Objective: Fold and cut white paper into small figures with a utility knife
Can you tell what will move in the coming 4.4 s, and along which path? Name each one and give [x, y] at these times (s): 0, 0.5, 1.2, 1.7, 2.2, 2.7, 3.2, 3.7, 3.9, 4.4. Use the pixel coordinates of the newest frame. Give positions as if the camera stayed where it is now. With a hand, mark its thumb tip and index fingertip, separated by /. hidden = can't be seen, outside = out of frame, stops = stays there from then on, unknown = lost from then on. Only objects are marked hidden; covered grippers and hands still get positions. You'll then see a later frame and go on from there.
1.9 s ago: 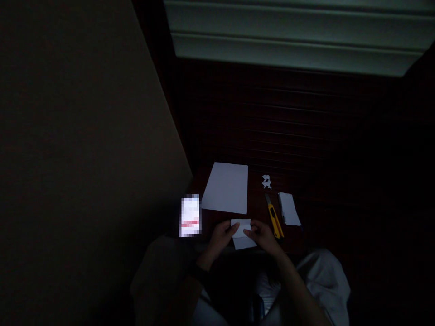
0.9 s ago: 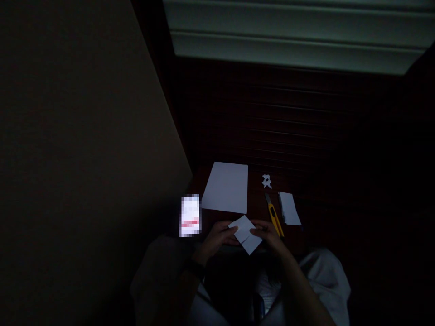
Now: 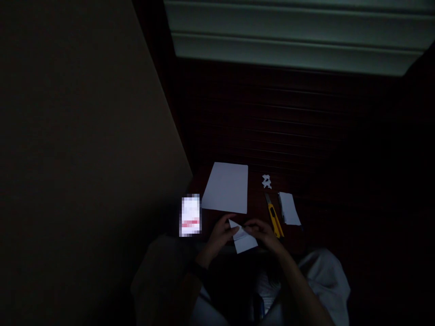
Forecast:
small folded white paper: [243, 238] [240, 240] [241, 242] [241, 235] [243, 224] [243, 225] [242, 226] [244, 232] stops
left hand: [237, 228]/[236, 216] [233, 220]/[236, 227] [235, 222]/[235, 227] [239, 227]/[238, 232] [240, 230]/[239, 220] [236, 222]/[239, 222] [240, 226]/[241, 224] stops
right hand: [249, 231]/[246, 227] [245, 234]/[247, 238] [246, 235]/[249, 240] [247, 232]/[249, 235] [250, 225]/[250, 219] [251, 224]/[253, 231] [249, 226]/[252, 230] [253, 228]/[251, 228] [251, 232]/[248, 231] [252, 230]/[248, 227]

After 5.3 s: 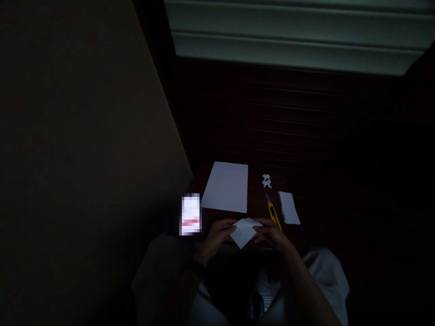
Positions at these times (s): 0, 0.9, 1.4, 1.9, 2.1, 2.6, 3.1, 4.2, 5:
small folded white paper: [245, 232] [243, 232] [241, 228] [240, 232] [240, 232] [237, 220] [242, 231] stops
left hand: [236, 227]/[238, 223] [236, 228]/[238, 223] [233, 226]/[236, 221] [235, 226]/[237, 221] [234, 224]/[237, 220] [240, 225]/[236, 217] [243, 235]/[240, 227] [239, 225]/[238, 224] [237, 226]/[238, 225]
right hand: [256, 228]/[250, 220] [254, 230]/[248, 224] [257, 227]/[249, 222] [256, 229]/[249, 225] [256, 229]/[249, 226] [251, 226]/[245, 223] [248, 230]/[244, 218] [252, 231]/[253, 231] [253, 242]/[251, 232]

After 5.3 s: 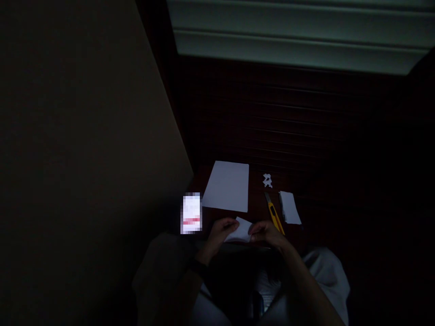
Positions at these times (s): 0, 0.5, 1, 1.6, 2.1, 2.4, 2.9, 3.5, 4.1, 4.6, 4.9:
right hand: [253, 240]/[251, 234] [251, 239]/[251, 234] [248, 233]/[251, 234] [251, 228]/[253, 229] [250, 225]/[249, 225] [250, 225]/[249, 225] [250, 225]/[249, 225] [250, 226]/[251, 223] [250, 226]/[248, 222] [248, 228]/[248, 219] [247, 224]/[247, 217]

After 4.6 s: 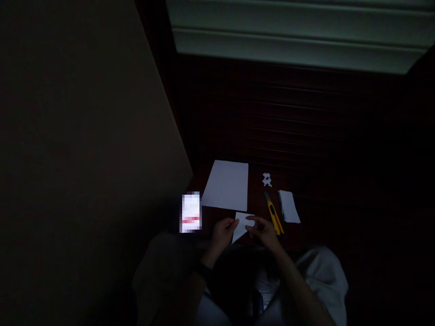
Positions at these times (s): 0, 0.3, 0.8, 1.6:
right hand: [247, 227]/[247, 218] [246, 223]/[247, 216] [245, 223]/[245, 228] [247, 222]/[248, 229]

